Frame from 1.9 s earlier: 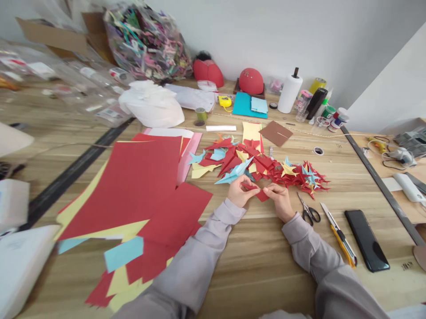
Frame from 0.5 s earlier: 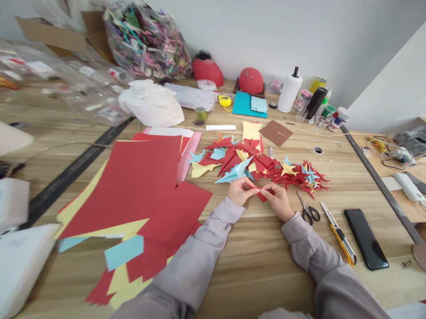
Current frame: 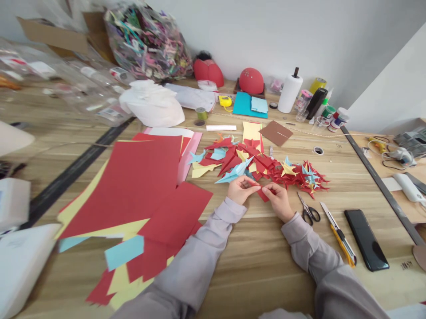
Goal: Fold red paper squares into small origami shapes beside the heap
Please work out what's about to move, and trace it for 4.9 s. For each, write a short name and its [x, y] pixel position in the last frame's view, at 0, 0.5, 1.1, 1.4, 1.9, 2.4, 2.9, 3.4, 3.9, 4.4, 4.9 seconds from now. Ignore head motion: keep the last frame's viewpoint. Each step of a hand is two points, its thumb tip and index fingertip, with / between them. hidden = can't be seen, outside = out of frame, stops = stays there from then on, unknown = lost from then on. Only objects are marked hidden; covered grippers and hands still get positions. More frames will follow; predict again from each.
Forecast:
small red folded paper: [263, 194] [263, 197] [262, 196] [261, 192] [261, 193] [265, 194] [264, 194] [267, 186] [266, 187] [262, 186] [263, 189]
left hand: [262, 188]/[255, 186] [263, 188]/[254, 187] [257, 179]/[256, 187] [252, 176]/[254, 182] [253, 180]/[247, 177] [264, 191]/[258, 182] [262, 189]/[257, 183] [259, 185]/[254, 182] [262, 189]/[256, 184] [259, 187]/[255, 182] [261, 190]/[258, 187]
right hand: [263, 188]/[263, 192] [261, 191]/[261, 193] [261, 190]/[261, 194] [262, 189]/[263, 193] [261, 190]/[263, 193] [263, 189]/[264, 192] [262, 189]/[262, 190] [261, 191]/[266, 180] [261, 190]/[266, 182] [266, 185]/[265, 187] [264, 188]/[266, 188]

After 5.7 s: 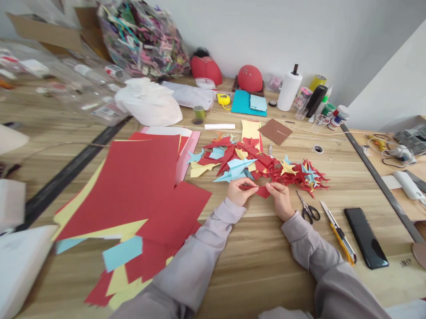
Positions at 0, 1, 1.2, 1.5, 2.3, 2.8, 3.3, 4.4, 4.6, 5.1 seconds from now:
small red folded paper: [263, 191] [263, 191] [263, 192] [262, 193] [262, 185] [267, 184] [266, 182] [268, 187] stops
left hand: [259, 187]/[257, 188] [262, 187]/[258, 186] [260, 188]/[258, 180] [260, 188]/[258, 182] [256, 180]/[253, 175] [260, 186]/[254, 173] [259, 189]/[257, 186] stops
right hand: [266, 185]/[264, 188] [267, 184]/[266, 188] [266, 185]/[264, 190] [265, 186]/[264, 190] [259, 193]/[259, 186] [263, 188]/[263, 188] [263, 188]/[268, 176] [261, 191]/[262, 183] [260, 191]/[264, 180] [264, 189]/[262, 189]

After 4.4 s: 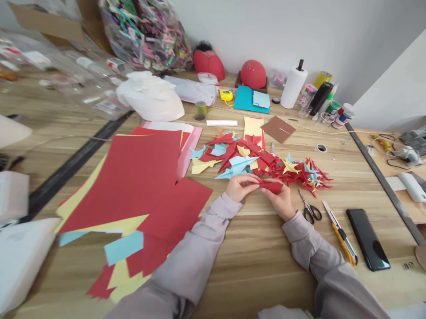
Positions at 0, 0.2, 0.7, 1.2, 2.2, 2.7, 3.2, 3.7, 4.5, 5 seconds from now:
right hand: [263, 189]/[264, 181] [262, 190]/[266, 179] [265, 188]/[264, 187] [263, 189]/[264, 185] [267, 187]/[267, 183] [272, 190]/[263, 181] [263, 190]/[270, 176] [265, 187]/[268, 184] stops

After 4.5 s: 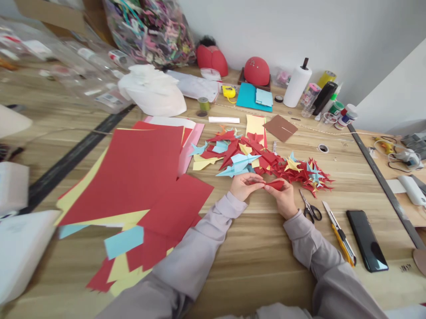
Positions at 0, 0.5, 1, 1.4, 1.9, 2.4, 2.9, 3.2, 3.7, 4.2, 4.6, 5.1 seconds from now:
small red folded paper: [275, 184] [272, 187] [271, 186] [272, 185] [272, 186] [266, 184] [268, 185] [269, 186] [261, 186] stops
left hand: [266, 185]/[262, 180] [265, 184]/[262, 182] [267, 187]/[263, 175] [266, 187]/[262, 180] [265, 183]/[261, 175] [256, 173]/[259, 165] [267, 187]/[263, 172] [267, 187]/[263, 174] [262, 180]/[257, 166] [263, 182]/[257, 171] stops

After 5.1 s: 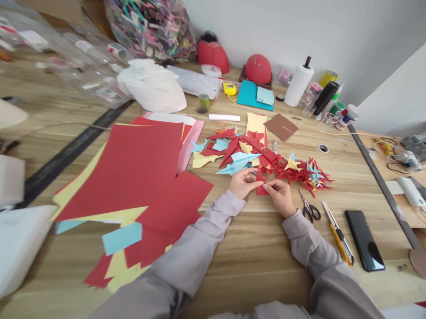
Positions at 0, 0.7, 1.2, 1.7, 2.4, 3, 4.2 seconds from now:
right hand: [264, 185]/[263, 186] [269, 182]/[269, 183] [270, 181]/[271, 182] [271, 180]/[272, 181] [267, 184]/[269, 185] [262, 187]/[265, 188] [265, 184]/[266, 185]

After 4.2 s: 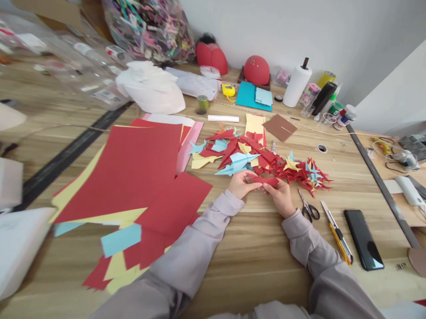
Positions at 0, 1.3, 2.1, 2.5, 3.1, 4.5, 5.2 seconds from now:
left hand: [264, 184]/[257, 177] [263, 182]/[255, 176] [259, 177]/[250, 172] [264, 183]/[256, 177] [264, 182]/[260, 177] [265, 184]/[259, 184] [263, 184]/[260, 186]

